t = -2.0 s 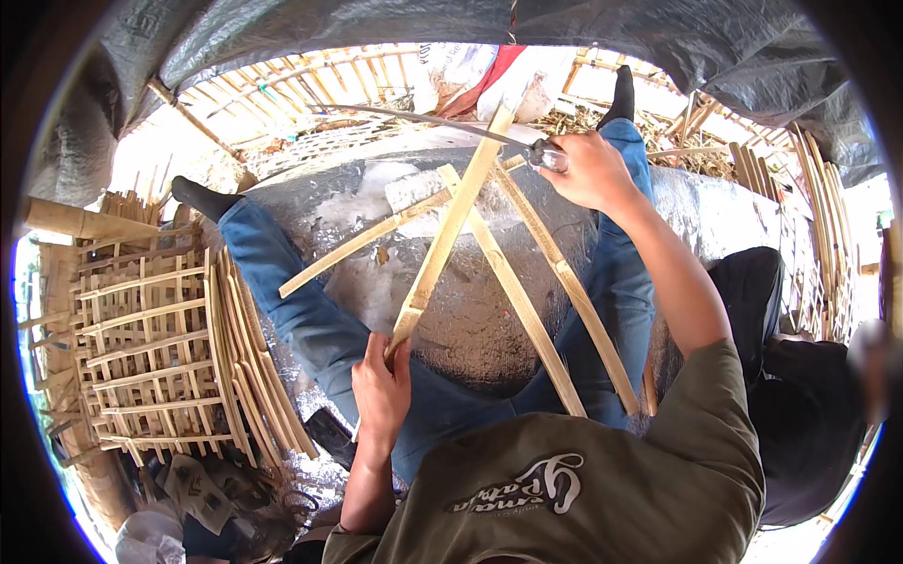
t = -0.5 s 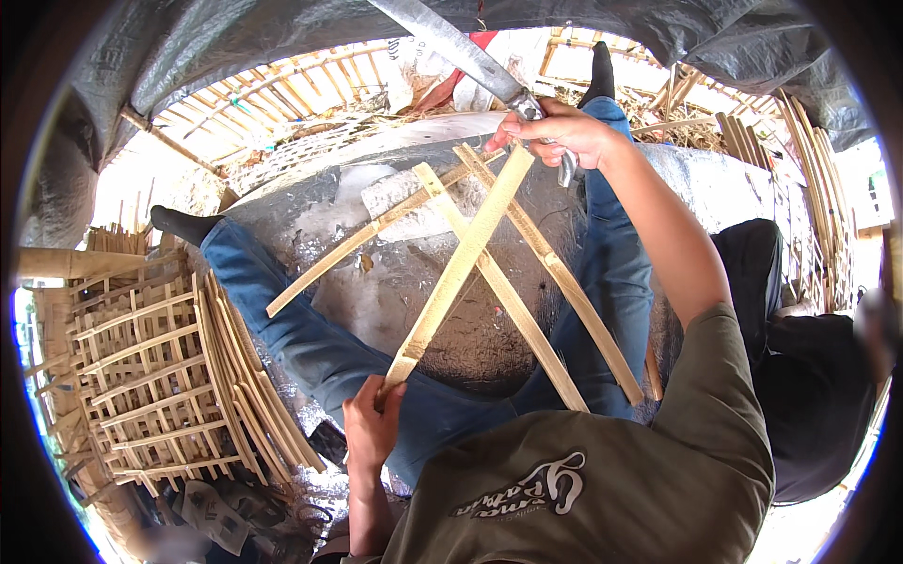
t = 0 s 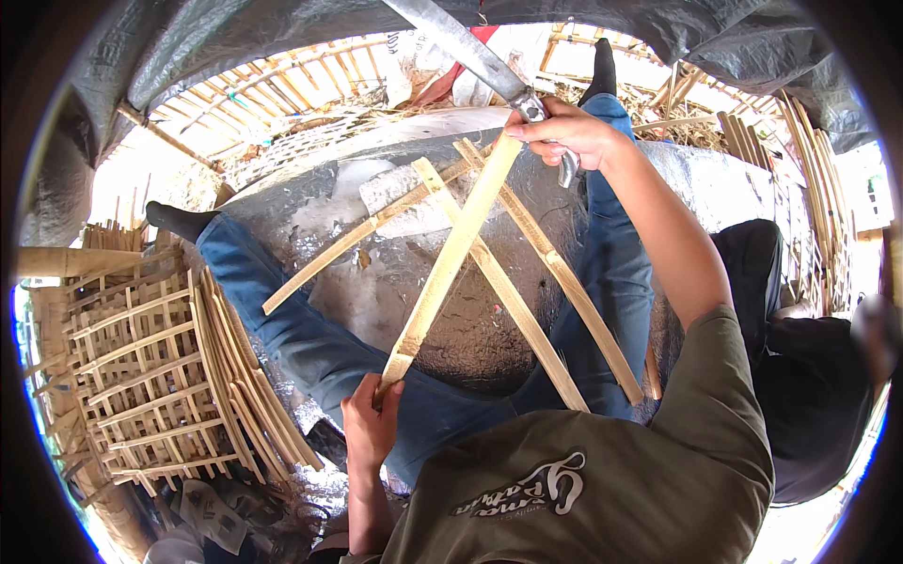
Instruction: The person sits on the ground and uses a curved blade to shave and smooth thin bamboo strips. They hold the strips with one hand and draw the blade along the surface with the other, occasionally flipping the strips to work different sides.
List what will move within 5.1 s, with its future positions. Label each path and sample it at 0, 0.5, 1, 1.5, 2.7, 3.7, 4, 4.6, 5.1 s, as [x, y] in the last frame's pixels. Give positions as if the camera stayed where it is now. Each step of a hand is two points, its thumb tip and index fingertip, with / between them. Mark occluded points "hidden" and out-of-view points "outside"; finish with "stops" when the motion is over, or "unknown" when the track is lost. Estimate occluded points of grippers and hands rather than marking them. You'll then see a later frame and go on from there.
curved machete: [477, 59] [504, 36] [458, 21] [490, 23] [448, 133] [541, 165] [531, 181] [486, 155] [421, 193]
flat bamboo strip: [454, 254] [435, 264] [408, 258] [414, 254] [437, 308] [357, 200] [345, 202] [357, 171] [382, 168]
left hand: [396, 382]/[387, 393] [388, 387]/[380, 397] [375, 388]/[367, 402] [380, 383]/[371, 398] [348, 398]/[329, 393] [482, 235]/[474, 211] [443, 237]/[452, 230] [389, 272]/[368, 270] [360, 282]/[327, 255]
right hand: [509, 132]/[513, 131] [500, 91]/[501, 94] [466, 60]/[471, 49] [487, 67]/[501, 68] [537, 215]/[527, 206] [526, 257]/[524, 251] [529, 268]/[514, 263] [543, 290]/[546, 282] [517, 315]/[527, 304]

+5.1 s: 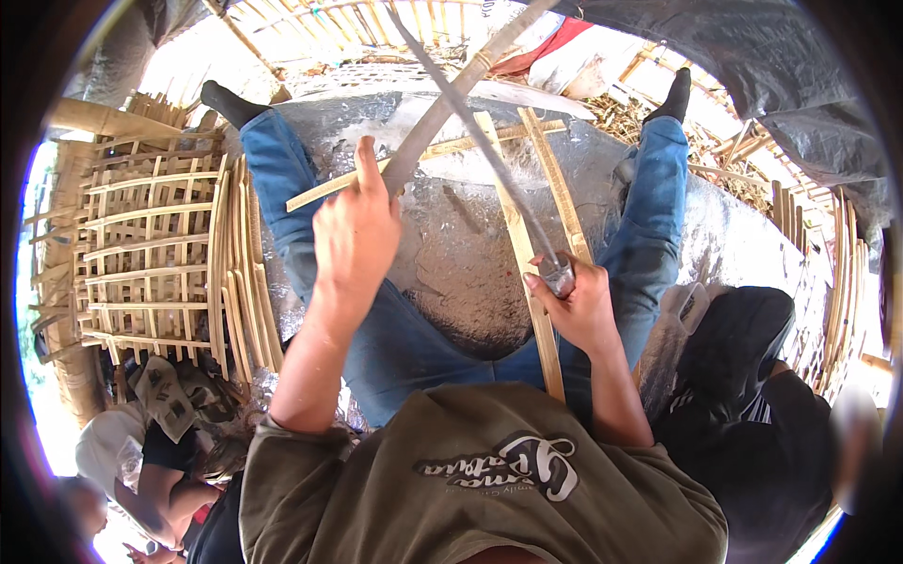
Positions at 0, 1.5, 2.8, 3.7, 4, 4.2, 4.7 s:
curved machete: [477, 137] [517, 77] [663, 69] [606, 16] [593, 8] [586, 20] [363, 224]
flat bamboo strip: [449, 102] [474, 104] [469, 154] [403, 138] [408, 137] [410, 138] [429, 147]
left hand: [392, 198]/[370, 163] [401, 191]/[357, 117] [394, 273]/[382, 244] [378, 262]/[379, 253] [384, 266]/[387, 259] [393, 259]/[396, 253] [424, 252]/[425, 247]
right hand: [529, 279]/[542, 273] [481, 184]/[479, 142] [592, 117]/[590, 114] [603, 52]/[611, 49] [588, 47]/[597, 46] [581, 78]/[588, 72] [479, 261]/[492, 244]

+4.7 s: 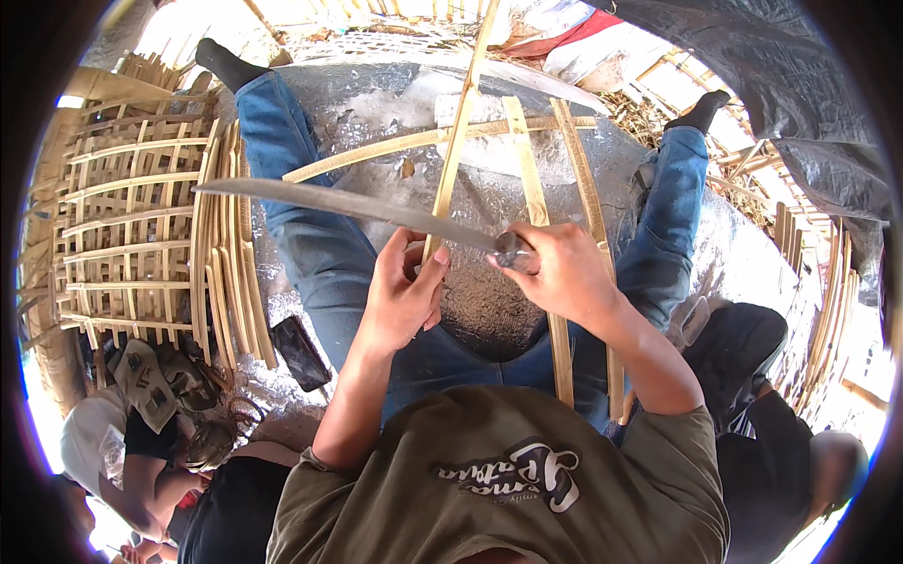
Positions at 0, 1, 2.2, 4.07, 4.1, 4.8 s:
curved machete: [374, 210] [392, 232] [423, 144] [467, 105] [468, 103] [553, 56]
flat bamboo strip: [459, 130] [480, 135] [523, 130] [526, 135] [526, 134] [516, 114]
left hand: [444, 248]/[443, 242] [459, 249]/[462, 258] [486, 220]/[488, 218] [479, 250]/[474, 257] [478, 247]/[473, 254] [461, 232]/[461, 223]
right hand: [502, 262]/[516, 245] [525, 234]/[529, 227] [556, 188]/[554, 166] [600, 136]/[602, 124] [599, 133]/[601, 121] [612, 113]/[613, 102]

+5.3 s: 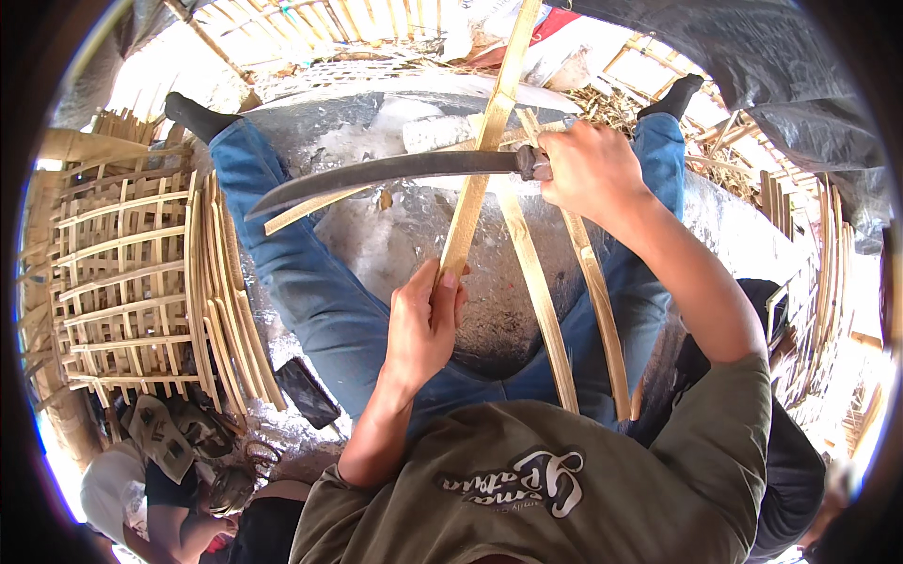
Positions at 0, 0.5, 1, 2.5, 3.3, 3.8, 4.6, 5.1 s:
curved machete: [416, 165] [434, 118] [421, 171] [456, 146] [528, 103] [596, 27] [556, 59] [696, 149]
flat bamboo strip: [488, 141] [491, 149] [492, 151] [499, 181] [523, 233] [473, 213] [465, 242] [479, 216]
left hand: [451, 273]/[462, 279] [453, 279]/[468, 286] [451, 278]/[458, 297] [435, 326]/[443, 333] [448, 377]/[456, 376] [423, 378]/[430, 365] [438, 358]/[439, 369] [456, 352]/[460, 352]
right hand: [557, 178]/[557, 159] [569, 129]/[569, 110] [556, 161]/[552, 143] [595, 164]/[595, 146] [630, 154]/[629, 142] [652, 96]/[660, 85] [584, 173]/[583, 171] [680, 223]/[683, 228]

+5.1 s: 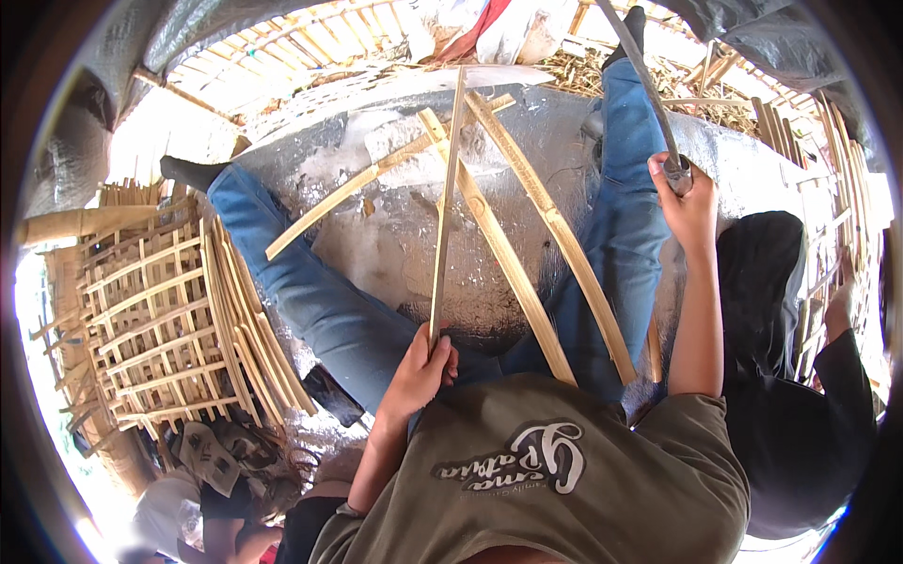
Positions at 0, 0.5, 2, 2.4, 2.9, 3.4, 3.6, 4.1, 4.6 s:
curved machete: [645, 82] [717, 120] [411, 157] [392, 204] [424, 113] [441, 80] [409, 123] [409, 138] [401, 157]
flat bamboo strip: [446, 204] [455, 204] [484, 187] [474, 177] [490, 182] [474, 177] [480, 175] [482, 191] [465, 189]
left hand: [447, 336]/[455, 335] [451, 313]/[447, 331] [493, 302]/[481, 289] [485, 298]/[476, 289] [477, 317]/[469, 303] [464, 331]/[459, 318] [462, 336]/[455, 319] [450, 363]/[441, 337] [447, 365]/[433, 341]
right hand: [649, 163]/[657, 168] [646, 211]/[619, 216] [546, 201]/[541, 191] [541, 207]/[530, 195] [553, 162]/[544, 148] [561, 142]/[553, 131] [551, 149]/[544, 138] [559, 160]/[555, 153] [543, 158]/[548, 140]

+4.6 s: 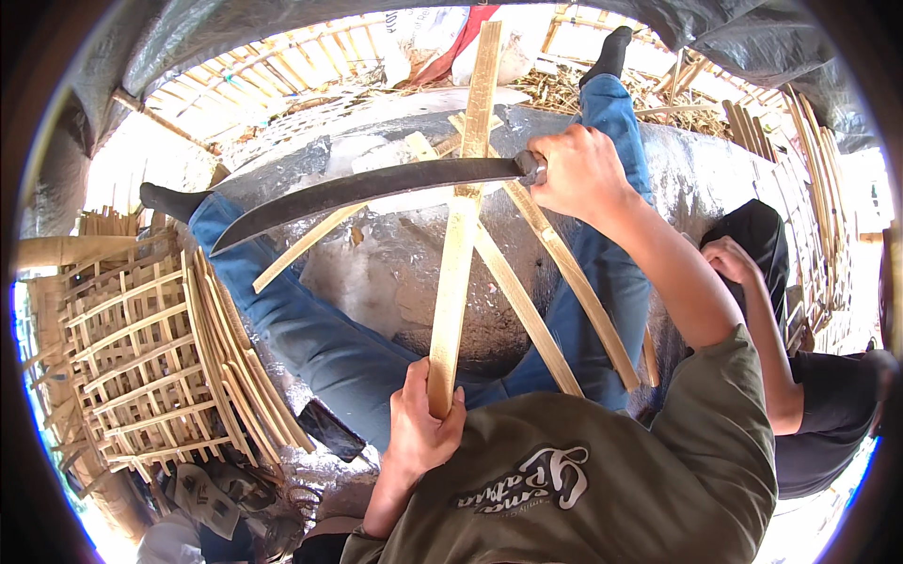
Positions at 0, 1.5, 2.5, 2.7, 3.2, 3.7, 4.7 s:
curved machete: [395, 180] [420, 10] [424, 35] [422, 41] [436, 32] [402, 61] [376, 183]
flat bamboo strip: [464, 211] [399, 218] [398, 215] [382, 212] [335, 219] [387, 189] [434, 177]
left hand: [457, 390]/[441, 367] [427, 408]/[415, 388] [375, 363]/[363, 337] [365, 361]/[357, 332] [351, 339]/[349, 316] [392, 332]/[385, 321] [429, 337]/[413, 339]
right hand: [538, 176]/[541, 159] [488, 57]/[497, 54] [473, 92]/[491, 99] [473, 95]/[491, 101] [471, 89]/[490, 97] [476, 108]/[501, 105] [513, 185]/[515, 176]

